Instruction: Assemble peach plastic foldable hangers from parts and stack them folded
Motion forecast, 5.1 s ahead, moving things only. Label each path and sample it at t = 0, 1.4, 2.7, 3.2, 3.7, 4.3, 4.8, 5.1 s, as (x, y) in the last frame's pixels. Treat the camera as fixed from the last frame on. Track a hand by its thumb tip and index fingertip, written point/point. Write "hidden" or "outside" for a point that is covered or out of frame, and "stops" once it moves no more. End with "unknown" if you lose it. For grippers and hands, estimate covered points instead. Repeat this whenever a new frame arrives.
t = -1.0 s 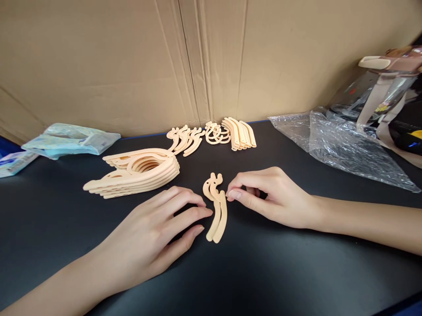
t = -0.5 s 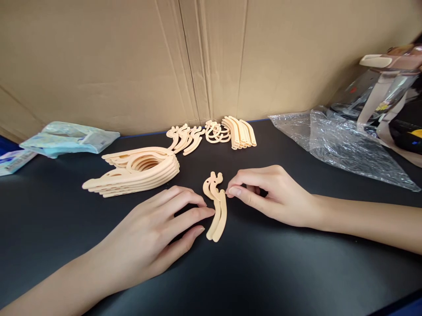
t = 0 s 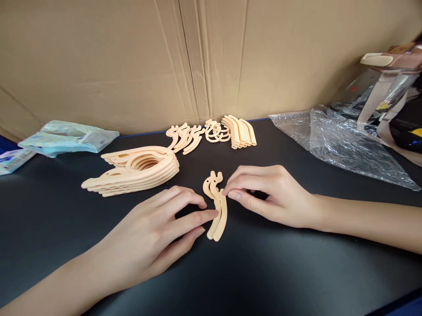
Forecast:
peach hanger hook: hidden hidden (207, 131) (205, 131) (222, 204) (220, 218) (225, 225) (225, 225)
right hand: (231, 196)/(225, 200) (226, 207)/(220, 204) (211, 140)/(215, 141) (213, 135)/(215, 140) (232, 208)/(238, 218) (227, 230)/(237, 232) (250, 124)/(249, 123) (247, 127)/(248, 117)

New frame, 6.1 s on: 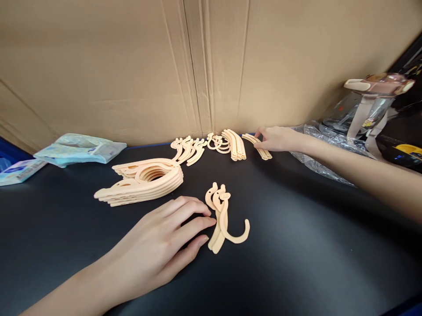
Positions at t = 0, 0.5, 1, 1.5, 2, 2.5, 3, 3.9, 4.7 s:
peach notched hanger end piece: (217, 219) (217, 219) (218, 219) (222, 235) stops
peach notched hanger end piece: (224, 222) (224, 222) (224, 223) (230, 240) (231, 243) (237, 246) stops
peach hanger hook: (228, 234) (228, 234) (230, 235) (238, 252) (242, 257) (260, 252) (257, 165) (257, 168) (257, 179)
peach curved hanger arm: (256, 147) (266, 165) (234, 179) (223, 184) (223, 189) (223, 190) (230, 193) (221, 219) (214, 216)
peach curved hanger arm: (259, 145) (269, 161) (236, 175) (223, 178) (224, 183) stops
left hand: (201, 231)/(218, 227) (200, 230)/(219, 224) (203, 230)/(221, 207) (205, 236)/(225, 222) (202, 234)/(225, 227) (199, 209)/(206, 199) (210, 196)/(203, 202) (202, 183)/(209, 182) (222, 218)/(214, 228)
right hand: (254, 146)/(255, 140) (272, 170)/(279, 175) (244, 187)/(244, 184) (235, 188)/(230, 183) (246, 225)/(238, 223) (266, 223)/(274, 230) (260, 177)/(262, 182) (259, 184)/(248, 170) (256, 197)/(242, 173)

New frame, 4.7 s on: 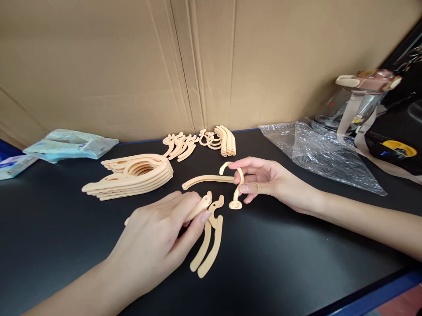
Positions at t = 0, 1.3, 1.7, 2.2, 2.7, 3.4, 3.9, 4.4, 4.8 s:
peach hanger hook: (240, 174) (237, 184) (241, 186) (241, 187) (226, 169) (201, 167) (205, 173) (216, 178) (221, 182)
peach curved hanger arm: (196, 209) (188, 214) (181, 219) (181, 220) (205, 209) (174, 224) (171, 226) (179, 236) (184, 239)
peach curved hanger arm: (210, 178) (210, 178) (210, 178) (210, 178) (210, 178) (235, 183) (235, 192) (228, 204) (228, 209)
left hand: (204, 211)/(198, 220) (216, 225)/(223, 221) (217, 226)/(221, 209) (214, 225)/(223, 209) (205, 213)/(215, 202) (199, 191)/(201, 206) (201, 192)/(207, 206) (211, 203)/(213, 219) (217, 210)/(221, 217)
right hand: (238, 191)/(226, 168) (230, 201)/(251, 185) (229, 206)/(249, 190) (228, 209)/(249, 193) (234, 196)/(249, 187) (237, 184)/(236, 185) (235, 196)/(236, 197) (231, 206)/(231, 200) (231, 211)/(232, 203)

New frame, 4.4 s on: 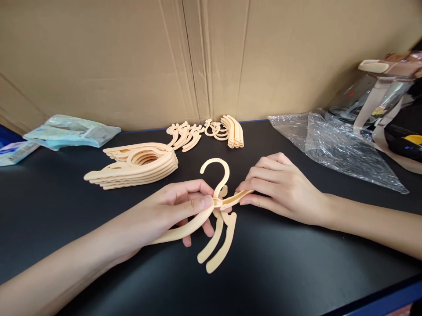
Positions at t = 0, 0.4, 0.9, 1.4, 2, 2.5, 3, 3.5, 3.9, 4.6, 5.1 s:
peach notched hanger end piece: (219, 226) (219, 226) (219, 226) (219, 226) (219, 226) (219, 226) (219, 226) (219, 226) (216, 221) (212, 194) (196, 200)
peach hanger hook: (226, 169) (230, 174) (230, 172) (229, 167) (234, 165) (229, 162) (236, 151) (234, 165) (236, 169) (236, 171) (237, 173)
peach curved hanger arm: (187, 229) (191, 232) (200, 229) (201, 222) (196, 219) (204, 228) (219, 210) (235, 182) (237, 180) (239, 183) (241, 189)
peach curved hanger arm: (237, 197) (238, 202) (238, 202) (238, 200) (240, 193) (243, 165) (244, 152) (235, 160) (235, 164) stops
left hand: (221, 196)/(221, 213) (226, 203)/(230, 210) (226, 205)/(228, 214) (226, 203)/(230, 205) (225, 208)/(232, 200) (231, 221)/(235, 233) (216, 213)/(229, 194) (202, 191)/(211, 176) (210, 206)/(217, 202) (203, 204)/(213, 197) (207, 201)/(206, 194)
right hand: (241, 199)/(239, 193) (241, 204)/(241, 196) (241, 205)/(242, 197) (242, 203)/(242, 196) (243, 196)/(243, 186) (246, 205)/(230, 189) (239, 213)/(244, 177) (242, 198)/(247, 178) (247, 188)/(245, 179) (253, 185)/(253, 186) (254, 188)/(243, 187)

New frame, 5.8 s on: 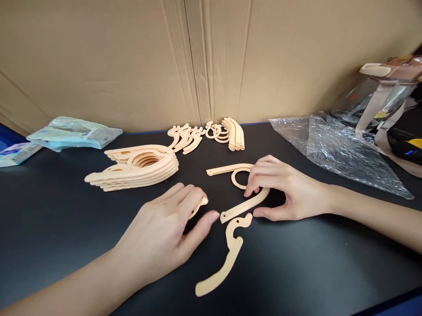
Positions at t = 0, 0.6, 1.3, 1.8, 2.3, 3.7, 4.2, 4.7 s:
peach notched hanger end piece: (196, 207) (197, 207) (204, 213) (207, 216) (209, 217) (216, 226) stops
peach hanger hook: (234, 176) (231, 171) stops
left hand: (210, 208)/(207, 208) (199, 206)/(200, 210) (222, 222)/(200, 226) (221, 221)/(199, 230) (218, 221)/(202, 232) (222, 222)/(204, 237) (219, 223)/(204, 236) (213, 226)/(210, 238)

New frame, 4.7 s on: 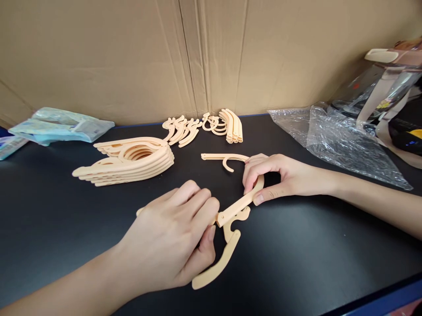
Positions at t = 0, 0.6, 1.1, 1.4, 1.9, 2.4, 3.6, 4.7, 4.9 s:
peach notched hanger end piece: (214, 219) (214, 216) (210, 189) (216, 185) (224, 187) hidden (207, 167) (193, 163) (191, 162)
peach notched hanger end piece: (230, 247) (230, 247) (230, 247) (230, 247) (230, 247) (230, 247) (230, 247) (285, 200) (286, 200)
peach hanger hook: (225, 162) (225, 162) (225, 162) (224, 156) (219, 155) (216, 164) (220, 184) (205, 185) (201, 192)
peach curved hanger arm: (243, 202) (244, 203) (243, 203) (235, 203) (223, 210) (223, 199) (196, 179) (188, 166) (188, 163)
peach curved hanger arm: (231, 157) (232, 156) (232, 156) (232, 152) (229, 149) (226, 157) (222, 206) (221, 201) (221, 200)
left hand: (209, 221)/(206, 232) (208, 221)/(215, 229) (200, 213)/(225, 215) (212, 216)/(223, 216) (208, 218)/(227, 214) (192, 205)/(221, 207) (211, 201)/(217, 181) (199, 204)/(202, 209) (199, 198)/(205, 191)
right hand: (254, 209)/(249, 200) (254, 208)/(250, 202) (255, 209)/(247, 200) (254, 206)/(244, 195) (246, 202)/(236, 183) (249, 202)/(236, 189) (247, 229)/(224, 216) (266, 178)/(266, 193) (263, 188)/(271, 189)

